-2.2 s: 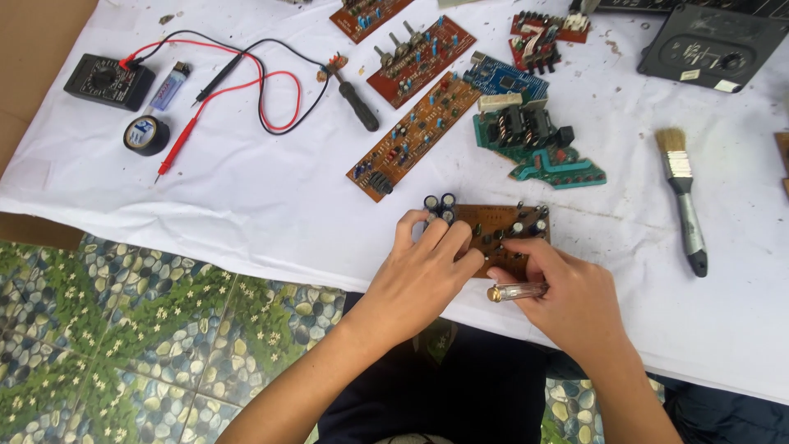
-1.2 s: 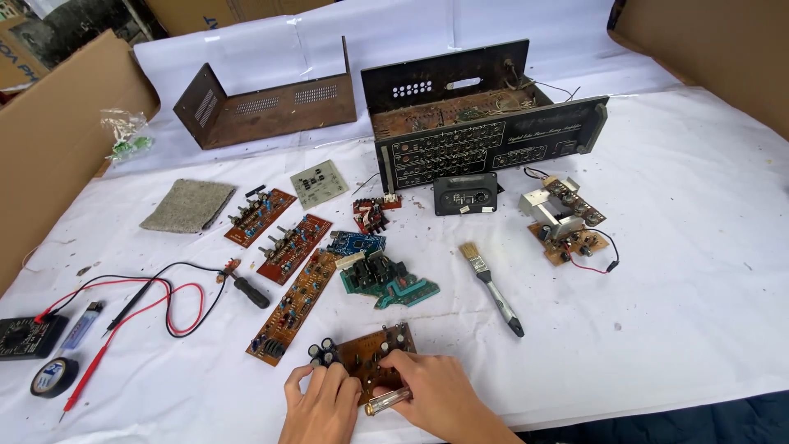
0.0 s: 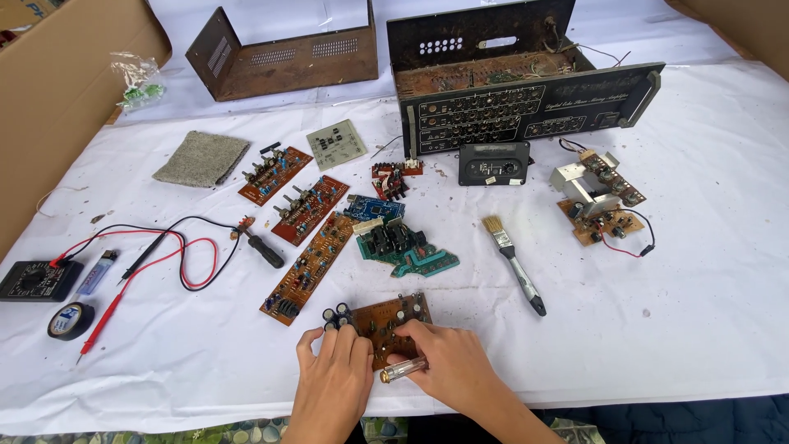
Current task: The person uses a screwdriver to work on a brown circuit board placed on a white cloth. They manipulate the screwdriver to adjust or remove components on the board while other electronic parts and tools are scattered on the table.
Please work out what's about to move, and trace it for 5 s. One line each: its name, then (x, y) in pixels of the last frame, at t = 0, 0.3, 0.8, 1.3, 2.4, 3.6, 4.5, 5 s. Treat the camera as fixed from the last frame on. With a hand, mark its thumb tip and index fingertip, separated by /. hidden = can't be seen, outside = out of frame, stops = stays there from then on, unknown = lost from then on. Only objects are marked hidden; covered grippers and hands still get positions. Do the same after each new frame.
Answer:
clear-handled tester screwdriver with brass cap: (404, 368) (404, 370) (404, 370) (405, 369) (415, 366) stops
left hand: (362, 353)/(362, 361) (363, 355)/(362, 359) (364, 356)/(364, 361) (365, 354)/(365, 360) (360, 348)/(360, 355) (341, 349)/(345, 358) (350, 354)/(344, 361) (339, 351)/(345, 363)

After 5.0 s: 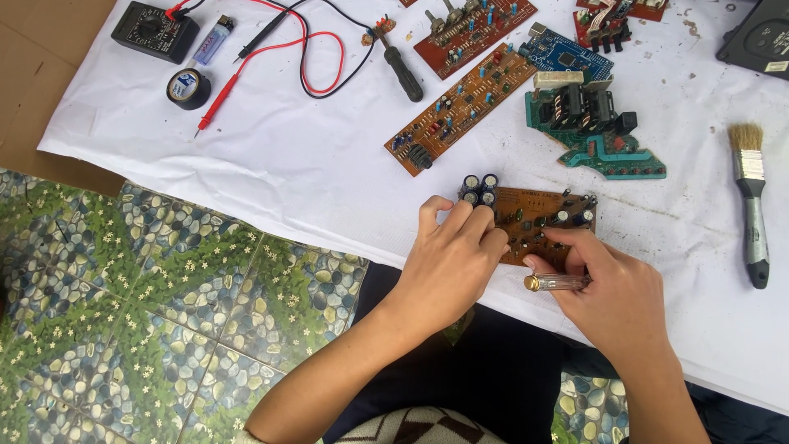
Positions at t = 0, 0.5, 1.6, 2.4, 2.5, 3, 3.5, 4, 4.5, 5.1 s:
clear-handled tester screwdriver with brass cap: (558, 282) (558, 283) (566, 285) (598, 302) (591, 304) (602, 303) (602, 303) (602, 303) (601, 299) (600, 295)
left hand: (480, 235)/(484, 252) (469, 237)/(486, 245) (493, 249)/(486, 235) (498, 286)/(490, 257) (496, 284)/(491, 255) (488, 255)/(494, 252) stops
right hand: (534, 264)/(552, 239) (534, 263)/(552, 240) (539, 270)/(553, 237) (600, 285)/(584, 292) (582, 292)/(580, 292) (586, 301)/(582, 289) (598, 288)/(594, 286) (598, 289)/(590, 290) (593, 286)/(586, 287) (595, 279)/(585, 288)

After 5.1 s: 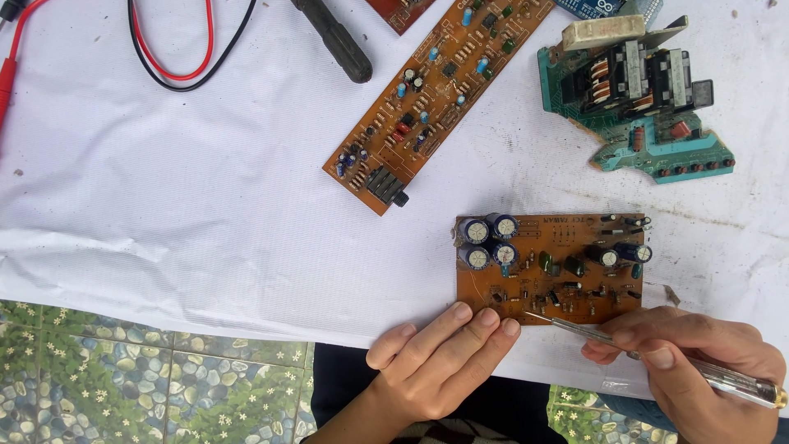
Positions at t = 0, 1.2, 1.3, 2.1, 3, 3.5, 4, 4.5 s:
clear-handled tester screwdriver with brass cap: (647, 352) (643, 350) (643, 349) (559, 395) (549, 389) stops
left hand: (502, 329)/(513, 327) (499, 330)/(512, 326) (497, 331)/(512, 326) (501, 331)/(511, 331) (495, 336)/(508, 331) stops
right hand: (641, 332)/(620, 333) (638, 330)/(619, 333) (638, 332)/(619, 333) (550, 404)/(556, 382) (536, 380)/(545, 379) (536, 380)/(544, 380) (535, 379)/(543, 378) (532, 375)/(539, 374)

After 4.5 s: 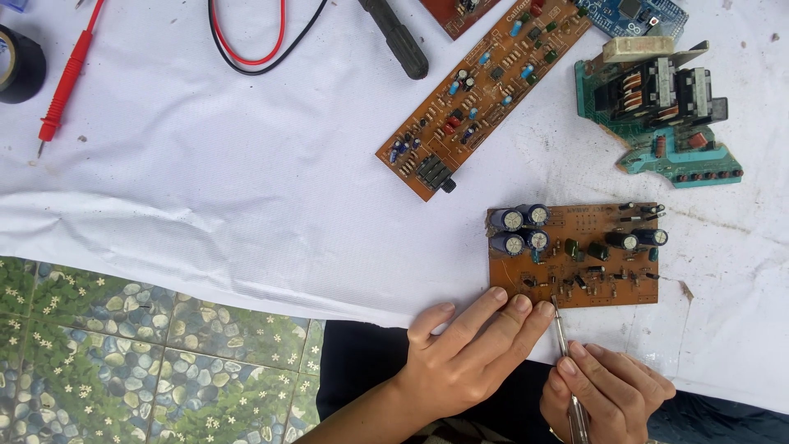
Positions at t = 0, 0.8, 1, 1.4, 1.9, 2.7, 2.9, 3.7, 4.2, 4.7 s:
clear-handled tester screwdriver with brass cap: (570, 375) (569, 376) (569, 375) (570, 375) (585, 378) (785, 325) (746, 249) (627, 207) (609, 199) (595, 200)
left hand: (536, 322)/(549, 310) (544, 321)/(551, 312) (542, 322)/(551, 312) (544, 321)/(553, 310) (542, 317)/(554, 312) (539, 326)/(555, 326) (540, 323)/(556, 322) (539, 315)/(556, 313) stops
right hand: (556, 365)/(563, 364) (559, 366)/(563, 366) (557, 366)/(563, 364) (559, 364)/(564, 363) (570, 367)/(576, 365) outside/(787, 314) outside/(715, 227) (651, 183)/(608, 196) (650, 168)/(584, 206) (633, 170)/(573, 209)

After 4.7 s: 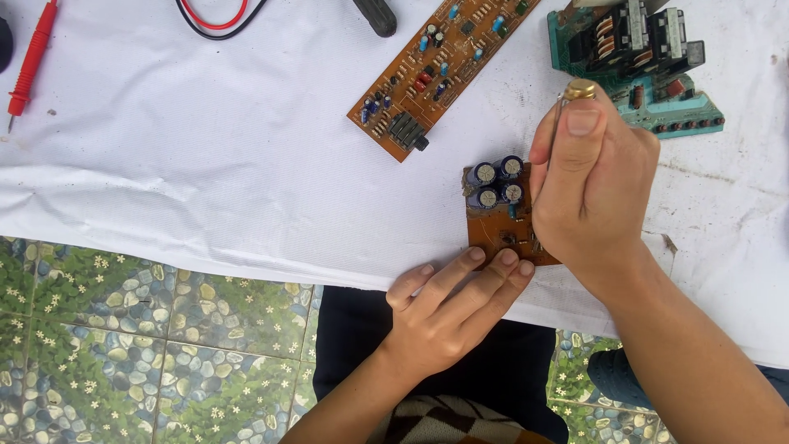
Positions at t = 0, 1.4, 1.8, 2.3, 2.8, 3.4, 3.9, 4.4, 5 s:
right hand: (588, 102)/(539, 157) (588, 100)/(529, 165) (600, 98)/(534, 166) (608, 106)/(539, 174) (584, 112)/(534, 189) (597, 108)/(534, 185) (611, 106)/(545, 192) (599, 112)/(535, 184) (601, 119)/(538, 186)

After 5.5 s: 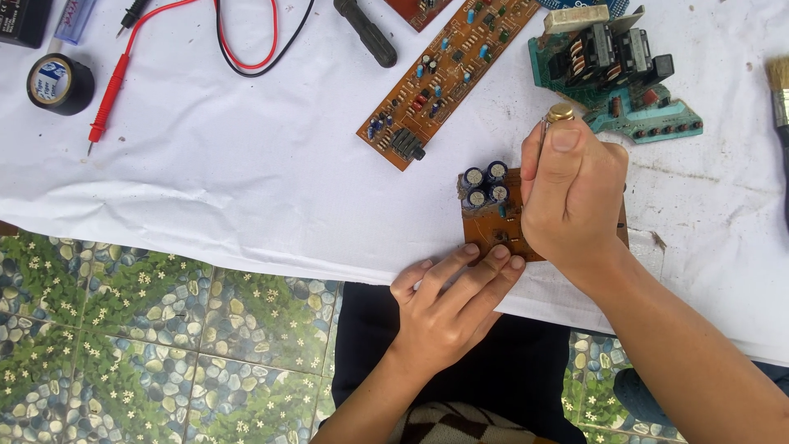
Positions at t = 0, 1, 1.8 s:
right hand: (566, 126)/(529, 181) (547, 131)/(522, 173) (555, 144)/(521, 191)

